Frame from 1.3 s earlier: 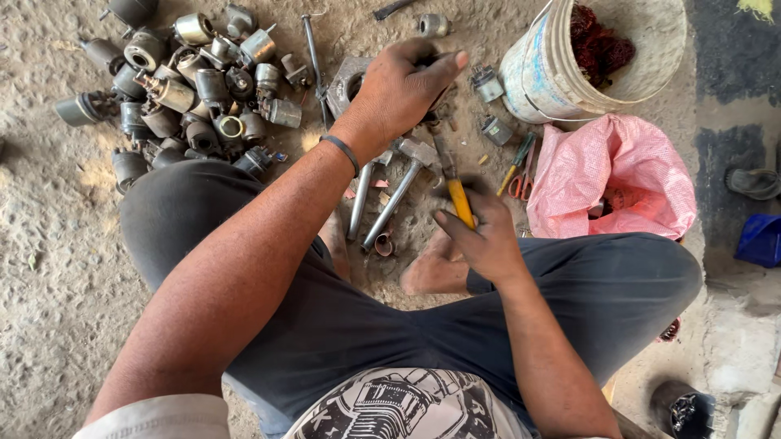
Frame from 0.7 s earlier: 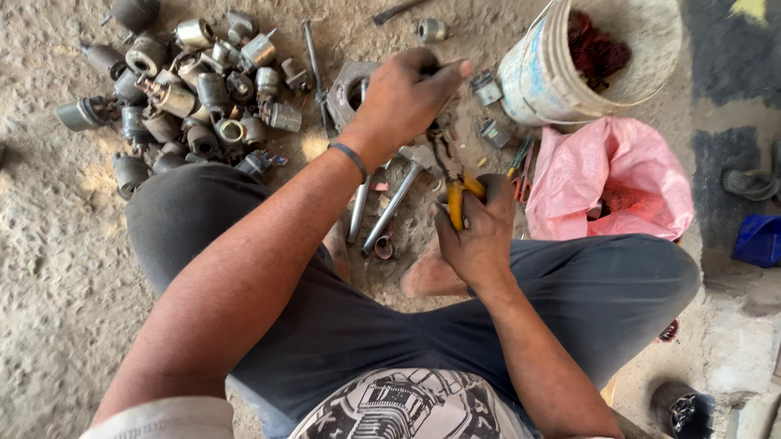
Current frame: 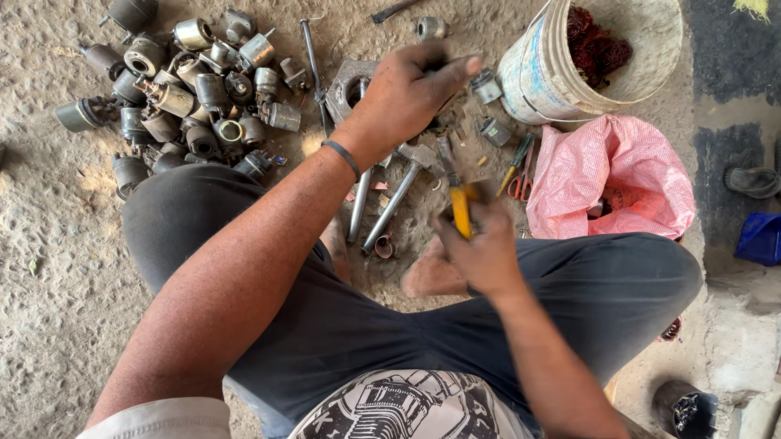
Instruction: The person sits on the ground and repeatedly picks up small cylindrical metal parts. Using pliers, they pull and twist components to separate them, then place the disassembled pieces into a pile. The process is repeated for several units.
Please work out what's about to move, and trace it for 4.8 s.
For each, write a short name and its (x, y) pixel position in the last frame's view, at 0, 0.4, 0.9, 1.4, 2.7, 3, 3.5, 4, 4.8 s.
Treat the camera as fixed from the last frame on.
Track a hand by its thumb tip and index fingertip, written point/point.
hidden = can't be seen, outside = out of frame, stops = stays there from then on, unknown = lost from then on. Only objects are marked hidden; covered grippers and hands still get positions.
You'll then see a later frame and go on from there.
yellow-handled pliers: (455, 189) (445, 193) (449, 187) (454, 180) (447, 209) stops
blocky metal motor part: (442, 98) (442, 103) (435, 99) (432, 104) (466, 104) (463, 109) (469, 112) (465, 117) (444, 115)
left hand: (471, 70)/(445, 98) (477, 74)/(452, 92) (466, 69)/(445, 77) (461, 74)/(440, 91) (478, 82)/(465, 60) (475, 82)/(463, 48) (484, 88)/(469, 67) (482, 91)/(464, 72) (445, 74)/(441, 98)
right hand: (449, 217)/(456, 215) (453, 233)/(432, 224) (443, 225)/(435, 206) (440, 206)/(461, 198) (501, 136)/(486, 127) (495, 129)/(477, 112) (484, 139)/(473, 121) (471, 150)/(466, 132) (448, 147)/(454, 143)

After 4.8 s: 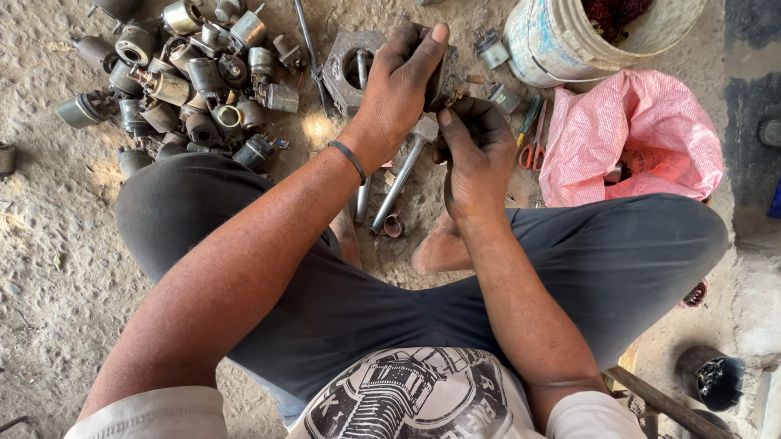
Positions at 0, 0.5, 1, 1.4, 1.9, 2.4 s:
blocky metal motor part: (439, 80) (444, 81) (484, 77) (510, 76) (517, 86) (525, 96)
left hand: (437, 34)/(436, 62) (448, 43)/(440, 50) (472, 21)/(455, 31) (474, 40)/(492, 102) (285, 48)/(294, 24) (191, 291)/(192, 280)
right hand: (445, 115)/(452, 110) (460, 114)/(453, 114) (495, 86)/(486, 59) (549, 91)/(538, 40) unknown

